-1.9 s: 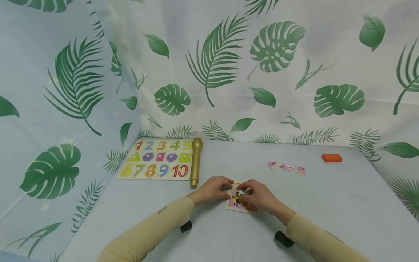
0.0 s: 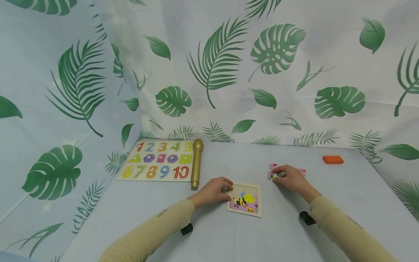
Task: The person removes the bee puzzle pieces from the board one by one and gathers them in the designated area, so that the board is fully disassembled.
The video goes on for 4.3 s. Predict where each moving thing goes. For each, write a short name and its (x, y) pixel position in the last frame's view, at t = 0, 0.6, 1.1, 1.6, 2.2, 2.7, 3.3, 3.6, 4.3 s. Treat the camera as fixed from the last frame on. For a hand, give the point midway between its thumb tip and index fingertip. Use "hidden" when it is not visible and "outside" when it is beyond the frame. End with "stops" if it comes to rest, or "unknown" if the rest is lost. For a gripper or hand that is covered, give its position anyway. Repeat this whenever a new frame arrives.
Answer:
right hand: (278, 176) (279, 177) (280, 176) (280, 176) (280, 176) (262, 189) (252, 197) stops

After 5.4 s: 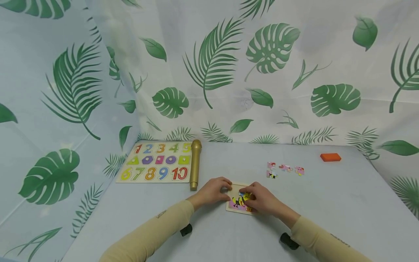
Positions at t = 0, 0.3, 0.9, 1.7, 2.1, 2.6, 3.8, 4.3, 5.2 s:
jigsaw piece with bee stripes and blue wing: (243, 197) (243, 197) (243, 198) (269, 181) (285, 178) stops
right hand: (249, 198) (249, 197) (250, 196) (275, 181) (291, 177) (292, 179) (293, 178) (292, 178) (258, 195)

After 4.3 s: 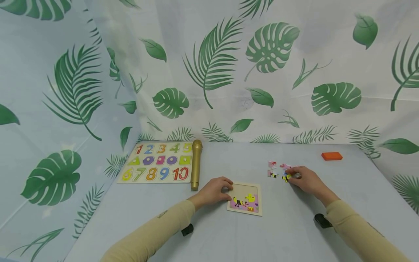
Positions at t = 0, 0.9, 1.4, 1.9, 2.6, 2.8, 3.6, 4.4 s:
right hand: (293, 177) (259, 195) (258, 199) stops

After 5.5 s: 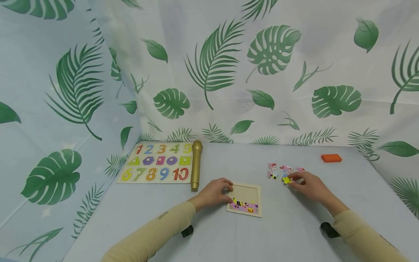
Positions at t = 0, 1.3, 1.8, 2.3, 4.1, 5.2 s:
jigsaw piece with yellow bee face: (287, 180) (300, 180) (300, 179) hidden (301, 180) (301, 180)
right hand: (294, 182) (306, 182) (306, 182) (281, 181) (243, 205) (239, 201)

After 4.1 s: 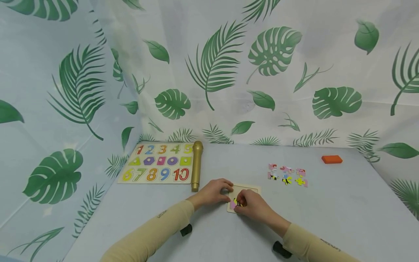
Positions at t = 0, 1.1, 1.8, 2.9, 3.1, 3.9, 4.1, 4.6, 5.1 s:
pink corner jigsaw piece with bee stripes: (234, 205) (233, 202) (232, 202) (235, 206) (237, 205) (274, 187) stops
right hand: (243, 205) (240, 202) (241, 200) (241, 203) (243, 202) (278, 185) (278, 186) stops

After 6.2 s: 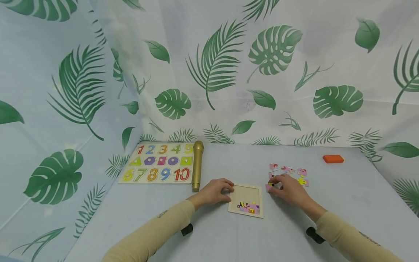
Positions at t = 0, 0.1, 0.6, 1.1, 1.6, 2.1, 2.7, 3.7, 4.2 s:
right hand: (276, 187) (275, 187) (275, 189) (278, 188) (272, 187) (253, 202) (252, 207) stops

